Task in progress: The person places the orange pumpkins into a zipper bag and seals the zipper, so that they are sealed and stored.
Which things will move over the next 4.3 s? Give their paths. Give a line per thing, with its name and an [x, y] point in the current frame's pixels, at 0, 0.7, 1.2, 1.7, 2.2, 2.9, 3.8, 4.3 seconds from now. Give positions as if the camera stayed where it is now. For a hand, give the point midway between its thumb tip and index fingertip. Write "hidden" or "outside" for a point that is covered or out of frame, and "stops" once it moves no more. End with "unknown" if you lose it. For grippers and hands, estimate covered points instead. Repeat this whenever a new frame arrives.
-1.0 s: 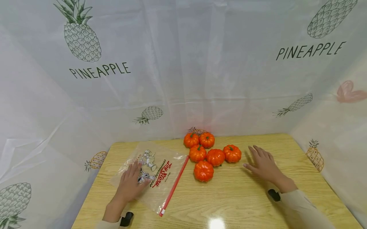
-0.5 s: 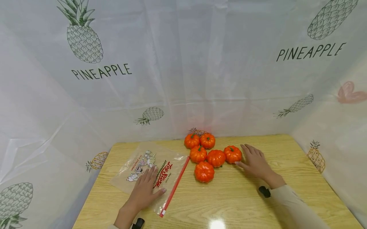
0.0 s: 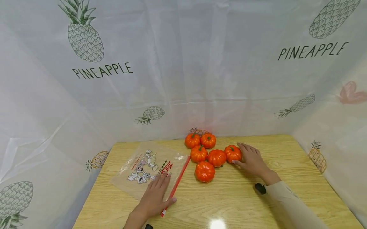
clear Toy Story zipper bag with red seal: [153, 176] [153, 176] [153, 175] [152, 175] [150, 172] stops
small orange pumpkin: [233, 154] [233, 154] [232, 154] [232, 154] [233, 153] [237, 153] [232, 153] [216, 160]
left hand: [173, 189] [173, 193] [172, 190] [169, 196] [167, 191] [164, 186] stops
right hand: [237, 154] [237, 155] [236, 155] [237, 155] [238, 156] [242, 155] [236, 156] [220, 162]

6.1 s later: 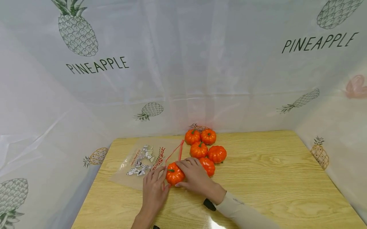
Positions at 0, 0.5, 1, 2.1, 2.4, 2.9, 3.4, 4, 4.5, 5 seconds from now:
small orange pumpkin: [175, 174] [175, 173] [171, 175] [159, 174] stops
small orange pumpkin: [206, 167] [206, 167] [206, 167] [206, 167] [203, 168] [203, 168] [200, 171] [186, 173] [177, 174] [175, 173]
right hand: [175, 177] [173, 175] [169, 177] [197, 171] [203, 172] [205, 172] [201, 175] [187, 176] [178, 177] [175, 176]

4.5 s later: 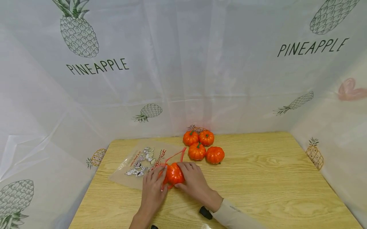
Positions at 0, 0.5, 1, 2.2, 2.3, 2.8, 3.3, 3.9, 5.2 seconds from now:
small orange pumpkin: [175, 174] [173, 174] [173, 175] [172, 174] [171, 174] [167, 174] [163, 173] stops
right hand: [176, 177] [173, 176] [172, 178] [173, 177] [172, 176] [171, 176] [182, 174] [212, 162] [220, 160]

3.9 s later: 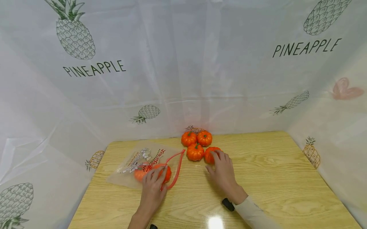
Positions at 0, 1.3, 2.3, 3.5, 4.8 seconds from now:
small orange pumpkin: [213, 155] [213, 158] [191, 171] [175, 164] [172, 163]
right hand: [210, 162] [218, 161] [195, 174] [177, 166] [177, 167]

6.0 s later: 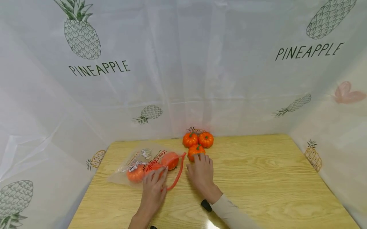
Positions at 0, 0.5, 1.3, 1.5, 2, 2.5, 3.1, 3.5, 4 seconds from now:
small orange pumpkin: [196, 153] [196, 153] [195, 153] [196, 154] [195, 160] [184, 171] [173, 176] [171, 176] [170, 176]
right hand: [190, 163] [201, 159] [199, 157] [200, 157] [199, 164] [188, 174] [176, 179] [171, 178] [173, 178]

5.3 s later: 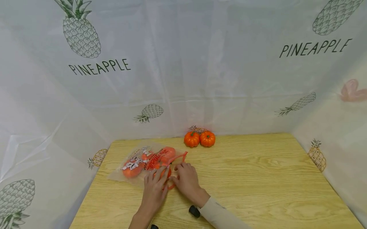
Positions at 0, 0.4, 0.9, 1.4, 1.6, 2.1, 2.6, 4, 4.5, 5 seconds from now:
small orange pumpkin: [208, 139] [208, 139] [208, 139] [206, 139] [206, 139] [206, 139] [206, 140] [211, 159] [193, 165] [181, 166]
right hand: [173, 177] [191, 163] [209, 147] [210, 142] [208, 141] [209, 141] [210, 143] [214, 162] [195, 168] [183, 170]

